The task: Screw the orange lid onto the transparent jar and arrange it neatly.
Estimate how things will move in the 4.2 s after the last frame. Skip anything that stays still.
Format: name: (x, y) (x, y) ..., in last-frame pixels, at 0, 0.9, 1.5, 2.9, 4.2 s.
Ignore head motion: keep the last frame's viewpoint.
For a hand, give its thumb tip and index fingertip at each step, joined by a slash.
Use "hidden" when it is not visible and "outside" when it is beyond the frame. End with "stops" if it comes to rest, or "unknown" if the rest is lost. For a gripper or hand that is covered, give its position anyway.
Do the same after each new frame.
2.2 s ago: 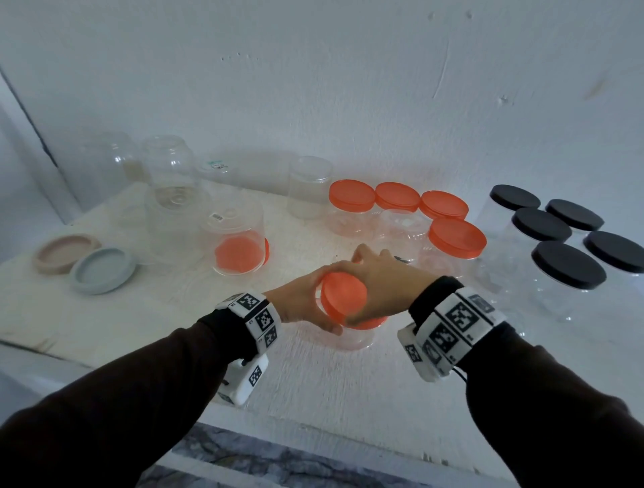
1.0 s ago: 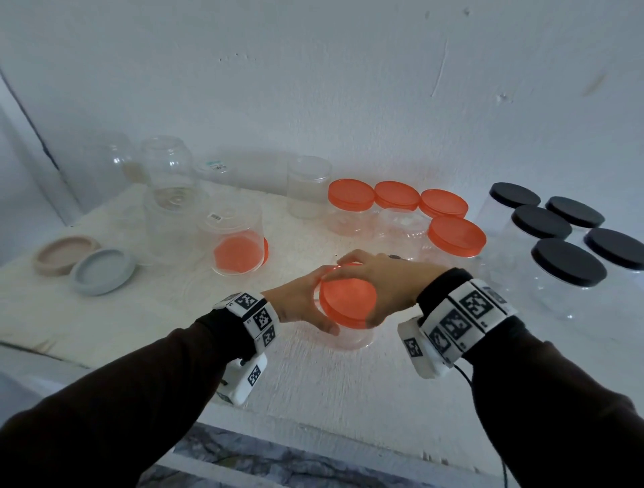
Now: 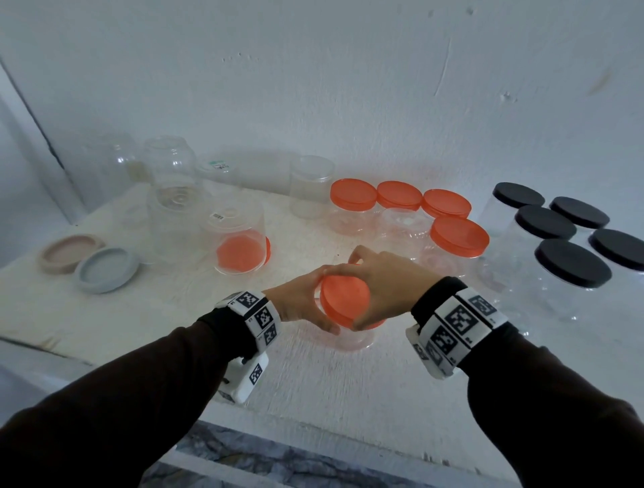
orange lid: (350, 300) (354, 286) (346, 231) (347, 218) (347, 220)
transparent jar: (348, 332) (349, 320) (337, 260) (342, 245) (348, 248)
wide transparent jar: (236, 234) (236, 234) (239, 234) (292, 272) (283, 280)
left hand: (344, 335)/(349, 275) (322, 283)/(319, 237) (264, 232)/(240, 200) (304, 280)/(301, 238) (234, 315)/(241, 265)
right hand: (347, 328)/(321, 269) (349, 314)/(339, 272) (342, 249)/(340, 229) (344, 233)/(344, 215) (284, 290)/(256, 230)

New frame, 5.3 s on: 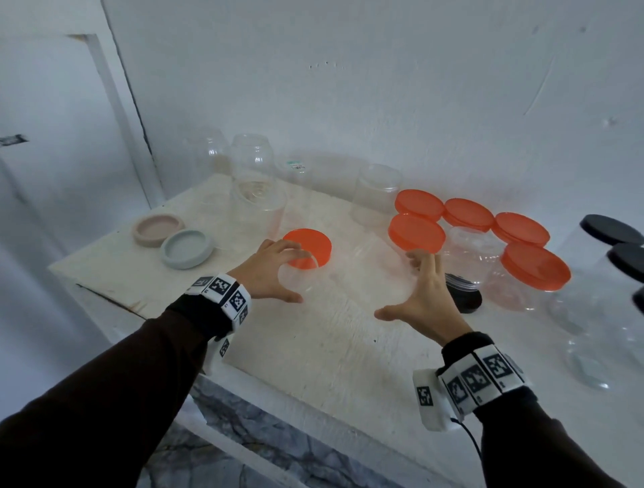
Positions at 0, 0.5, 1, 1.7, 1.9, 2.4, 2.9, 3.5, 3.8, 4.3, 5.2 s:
wide transparent jar: (374, 274) (376, 290) (389, 319) (383, 322) (379, 324) (376, 325) (377, 327) (381, 327) (386, 328) (370, 280) (357, 219)
clear lid: (298, 271) (325, 235) (401, 285) (395, 287) (393, 291) (383, 293) (384, 296) (388, 294) (395, 294) (377, 249) (364, 195)
left hand: (303, 299)/(312, 254) (340, 265)/(335, 212) (406, 316)/(415, 257) (385, 326)/(379, 244) (383, 333)/(377, 264) (386, 331)/(381, 267) (383, 328)/(384, 269) (385, 331)/(381, 268) (387, 330)/(383, 273) (305, 225)/(299, 211) (272, 223)/(257, 192)
right hand: (373, 313)/(404, 256) (375, 335)/(401, 279) (391, 337)/(408, 293) (410, 319)/(424, 257) (387, 315)/(375, 258) (384, 322)/(354, 265) (385, 325)/(352, 269) (380, 321)/(357, 268) (393, 324)/(370, 274) (370, 270)/(365, 246) (363, 212)/(363, 195)

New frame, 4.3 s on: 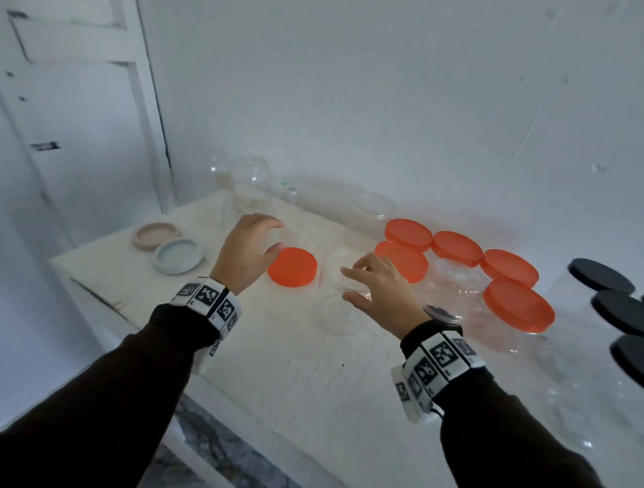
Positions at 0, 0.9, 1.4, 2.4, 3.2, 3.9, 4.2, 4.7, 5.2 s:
wide transparent jar: (342, 302) (343, 243) (344, 242) (352, 240) stops
clear lid: (351, 272) (352, 220) stops
orange lid: (292, 267) (292, 267) (292, 267) (304, 274) (339, 280) (363, 275) (357, 270) (333, 256) (325, 260)
transparent jar: (454, 287) (454, 287) (454, 287) (454, 287) (446, 285) (458, 308) (439, 318) (379, 308) (347, 304)
left hand: (283, 242)/(281, 228) (259, 238)/(250, 209) (295, 265)/(305, 244) (302, 295)/(314, 263) (342, 312)/(355, 267) (370, 303)/(377, 257) (364, 296)/(369, 253) (337, 279)/(345, 239) (327, 284)/(340, 244)
right hand: (342, 292)/(341, 268) (349, 236)/(351, 220) (350, 236)/(353, 219) (389, 242)/(394, 224) (428, 293)/(454, 263) (443, 326)/(449, 262) (439, 353)/(449, 283) (365, 337)/(390, 280) (341, 326)/(366, 284)

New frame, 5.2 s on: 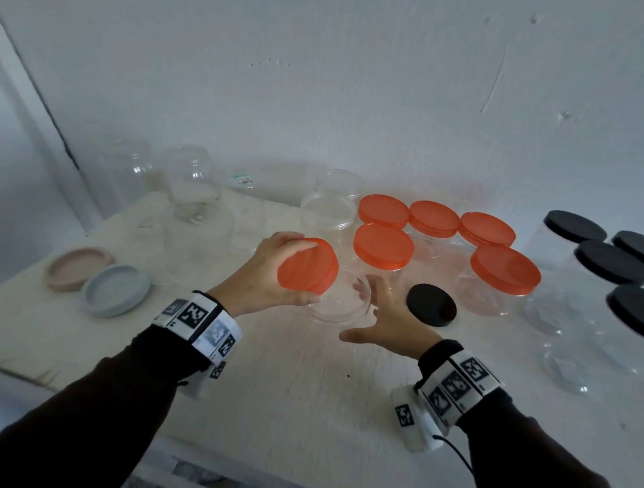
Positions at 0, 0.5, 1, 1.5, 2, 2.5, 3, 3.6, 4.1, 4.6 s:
orange lid: (308, 267) (340, 290) (340, 294) (325, 295) (326, 298) (325, 300) (326, 301) (328, 301) (340, 304) (440, 334)
transparent jar: (339, 307) (337, 329) (338, 332) (323, 330) (323, 331) (323, 333) (325, 333) (326, 334) (338, 343) (431, 366)
left hand: (319, 298)/(320, 243) (347, 329)/(357, 270) (340, 340)/(353, 265) (314, 330)/(320, 272) (313, 330)/(325, 271) (314, 332)/(323, 275) (315, 333)/(324, 274) (316, 333)/(324, 274) (329, 342)/(338, 285) (417, 362)/(429, 307)
right hand: (339, 336)/(354, 279) (334, 335)/(347, 284) (334, 339)/(350, 273) (314, 325)/(302, 257) (328, 328)/(296, 270) (333, 333)/(292, 271) (317, 327)/(294, 269) (312, 325)/(294, 268) (331, 336)/(319, 276) (435, 370)/(429, 308)

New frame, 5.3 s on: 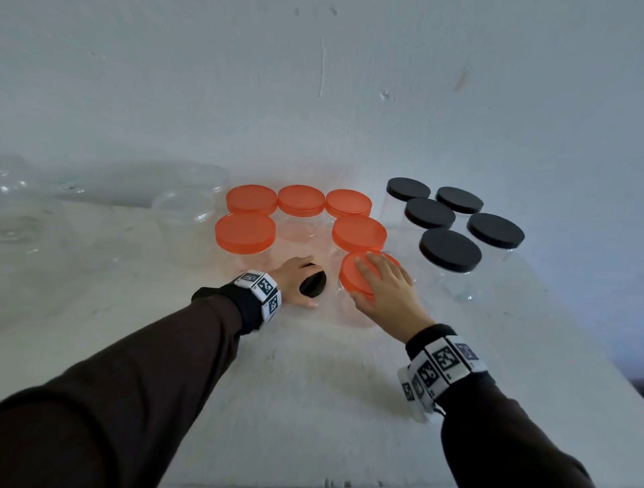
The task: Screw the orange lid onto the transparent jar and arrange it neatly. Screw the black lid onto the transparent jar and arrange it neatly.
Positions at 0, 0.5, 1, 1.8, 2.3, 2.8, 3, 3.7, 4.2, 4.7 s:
transparent jar: (359, 306) (362, 304) hidden hidden hidden hidden hidden hidden hidden (329, 299)
black lid: (312, 283) (303, 307) (56, 277) outside outside outside outside (86, 178) (162, 191) (221, 220)
tall transparent jar with sticker: (86, 223) (86, 223) (86, 223) (86, 223) (80, 219) (94, 193) (120, 187) (232, 230) (263, 253) (277, 280)
left hand: (316, 303)/(320, 264) (308, 325)/(313, 288) (92, 305)/(100, 242) outside outside outside outside (103, 204)/(110, 151) (177, 215)/(183, 166) (227, 242)/(242, 201)
right hand: (356, 292)/(356, 255) (349, 285)/(357, 253) (213, 266)/(210, 243) (38, 198)/(47, 166) (53, 212)/(32, 169) (107, 209)/(98, 158) (132, 216)/(137, 165) (234, 269)/(255, 220) (255, 299)/(278, 247) (261, 327)/(287, 265)

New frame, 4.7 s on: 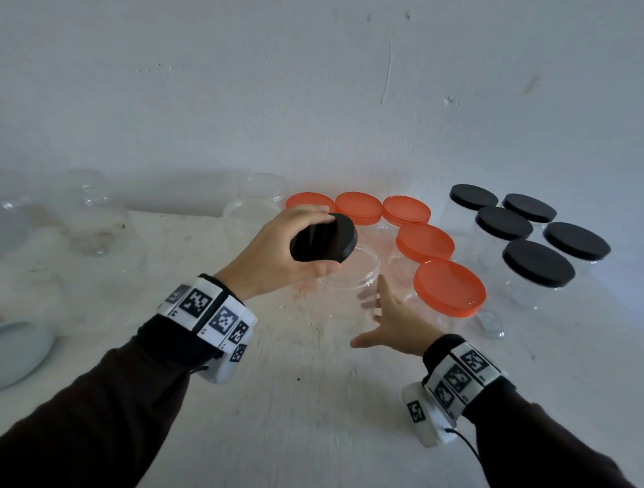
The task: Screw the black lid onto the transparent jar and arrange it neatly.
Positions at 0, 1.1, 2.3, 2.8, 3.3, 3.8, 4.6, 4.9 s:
black lid: (324, 238) (347, 264) (340, 268) (339, 270) (341, 271) (340, 273) (338, 276) (341, 279)
tall transparent jar with sticker: (347, 292) (339, 306) (335, 311) (334, 314) (335, 314) (334, 317) stops
left hand: (337, 263)/(336, 217) (352, 305)/(329, 221) (343, 308)/(348, 262) (346, 310)/(349, 258) (348, 314)/(348, 260) (342, 315)/(346, 263) (342, 321)/(343, 266) (339, 325)/(348, 270)
right hand: (347, 343)/(362, 277) (371, 293)/(375, 220) (355, 297)/(306, 255) (331, 297)/(317, 249) (318, 295)/(333, 253) (359, 304)/(304, 260) (321, 301)/(323, 253) (344, 314)/(305, 260)

